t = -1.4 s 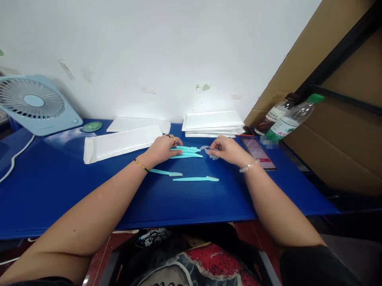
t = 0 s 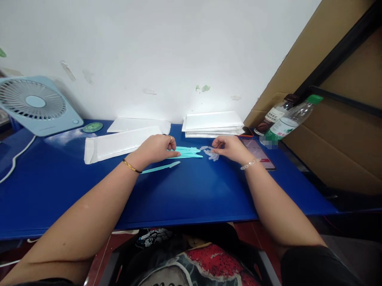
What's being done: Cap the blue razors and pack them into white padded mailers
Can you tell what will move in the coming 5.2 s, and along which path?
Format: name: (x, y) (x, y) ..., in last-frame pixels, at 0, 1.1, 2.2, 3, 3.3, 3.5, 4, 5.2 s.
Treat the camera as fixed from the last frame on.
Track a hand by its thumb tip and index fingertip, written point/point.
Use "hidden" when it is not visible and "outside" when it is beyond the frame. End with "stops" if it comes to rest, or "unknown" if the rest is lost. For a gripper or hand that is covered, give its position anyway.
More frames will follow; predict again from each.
blue razor: hidden hidden (191, 152) (192, 155) (193, 173) (190, 176) stops
clear plastic razor cap: hidden (213, 136) (201, 148) (199, 154) (206, 177) (206, 180) stops
clear plastic razor cap: hidden hidden hidden hidden hidden (211, 158) (208, 152) (199, 150)
left hand: (176, 157)/(172, 153) (187, 155)/(184, 156) (189, 153)/(187, 162) (194, 159)/(192, 168) (195, 174)/(195, 174) (188, 162)/(187, 161) (180, 152)/(179, 153) (192, 150)/(187, 154)
right hand: (212, 151)/(214, 148) (216, 136)/(212, 134) (205, 143)/(202, 146) (202, 148)/(201, 152) (219, 157)/(216, 156) (218, 158)/(215, 158) (214, 154)/(213, 156) (201, 153)/(200, 153)

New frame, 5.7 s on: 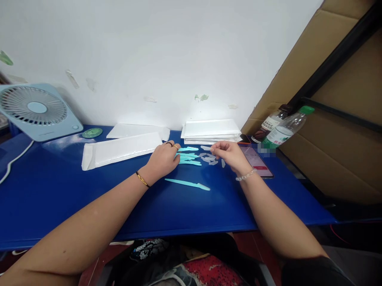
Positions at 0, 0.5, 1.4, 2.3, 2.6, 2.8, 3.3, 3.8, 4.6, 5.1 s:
blue razor: (183, 150) (185, 150) (189, 176) stops
blue razor: hidden hidden hidden (187, 161) (188, 160) (190, 161) (188, 172) stops
blue razor: hidden hidden hidden hidden hidden hidden (184, 161) (187, 161) (185, 176) (185, 176)
clear plastic razor cap: (206, 148) (202, 151) (203, 180) (203, 181) (203, 181) (203, 181) (203, 181) (203, 181) hidden hidden
left hand: (179, 154)/(178, 153) (180, 155)/(182, 152) (188, 169)/(189, 164) (182, 161)/(180, 163) (184, 161)/(181, 163) (188, 164)/(184, 165) (180, 162)/(178, 162) (182, 161)/(179, 163) (175, 157)/(174, 157) (177, 158)/(175, 159)
right hand: (210, 149)/(212, 151) (206, 153)/(208, 154) (216, 163)/(215, 161) (207, 163)/(208, 162) (208, 161)/(209, 160) (206, 162)/(207, 160) (224, 165)/(223, 163) (210, 164)/(210, 163) (208, 160)/(207, 159) (209, 162)/(209, 162)

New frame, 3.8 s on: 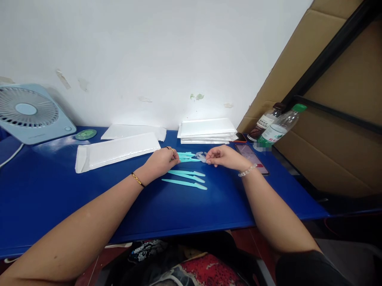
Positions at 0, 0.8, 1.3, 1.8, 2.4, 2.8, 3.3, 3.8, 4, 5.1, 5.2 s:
blue razor: (184, 160) (182, 176) (182, 176) (182, 176) (182, 176) (182, 176) (182, 176) hidden hidden hidden hidden
blue razor: hidden hidden (179, 161) (181, 158) (185, 179) (185, 179) (185, 179) hidden hidden hidden hidden
blue razor: hidden hidden hidden hidden hidden hidden hidden (178, 156) (179, 157) (182, 166) (182, 166)
left hand: (179, 161)/(176, 163) (172, 157)/(171, 157) (174, 158)/(172, 159) (177, 159)/(174, 160) (178, 162)/(176, 159) (176, 158)/(173, 163) (177, 159)/(175, 164) (176, 158)/(174, 156) (173, 158)/(171, 160) (176, 156)/(177, 153) (173, 154)/(174, 151)
right hand: (206, 163)/(207, 162) (205, 159)/(204, 158) (206, 161)/(206, 162) (200, 161)/(201, 162) (198, 160)/(200, 159) (200, 161)/(201, 161) (199, 162)/(200, 163) (212, 153)/(210, 154) (207, 157)/(208, 157) (212, 152)/(205, 152) (216, 153)/(208, 152)

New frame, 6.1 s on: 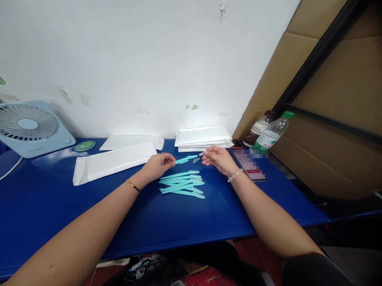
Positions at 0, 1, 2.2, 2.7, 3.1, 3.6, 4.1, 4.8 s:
white padded mailer: (115, 162) (115, 162) (115, 162) (115, 162) (121, 163) (157, 163) (160, 164) (152, 163)
blue razor: (181, 160) (181, 173) hidden hidden hidden hidden hidden hidden
bunch of blue razors: hidden hidden (186, 181) (180, 181) (183, 164) (195, 152) (195, 164) (196, 168)
left hand: (176, 163)/(174, 164) (172, 165)/(172, 163) (176, 185)/(177, 181) (179, 189)/(179, 179) (132, 155)/(126, 150) (132, 148)/(127, 137) (166, 187)/(181, 158) (170, 175)/(177, 162)
right hand: (204, 152)/(206, 154) (198, 162)/(195, 161) (192, 185)/(188, 180) (189, 186)/(187, 181) (194, 174)/(192, 171) (201, 161)/(201, 160) (205, 173)/(205, 173) (209, 173)/(207, 172)

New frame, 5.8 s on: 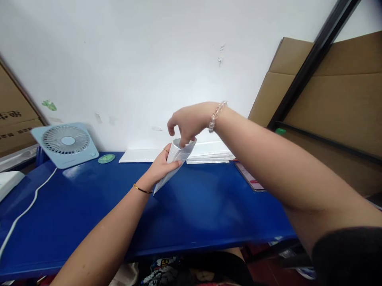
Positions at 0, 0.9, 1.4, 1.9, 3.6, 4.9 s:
white padded mailer: (173, 163) (180, 171) (206, 145) stops
white padded mailer: (141, 156) (141, 156) (148, 156) (149, 156) hidden (146, 170)
bunch of blue razors: hidden hidden hidden hidden (174, 179) (200, 189)
left hand: (182, 162)/(180, 147) (174, 149)/(176, 146) (142, 153)/(137, 152) (138, 154)/(132, 155) unknown
right hand: (173, 134)/(175, 132) (181, 142)/(189, 143) (222, 141)/(225, 143) (167, 160)/(166, 158) (184, 185)/(177, 176) (208, 170)/(209, 172)

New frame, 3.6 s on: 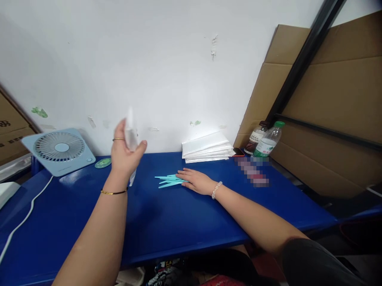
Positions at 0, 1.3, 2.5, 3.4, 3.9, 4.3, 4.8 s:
bunch of blue razors: (172, 180) (199, 189) stops
right hand: (183, 186)/(176, 177) (208, 169)/(209, 171) (203, 183)/(204, 180) (207, 171)/(209, 171) (208, 181)/(208, 178) (203, 178)/(205, 177) (205, 177)/(204, 176)

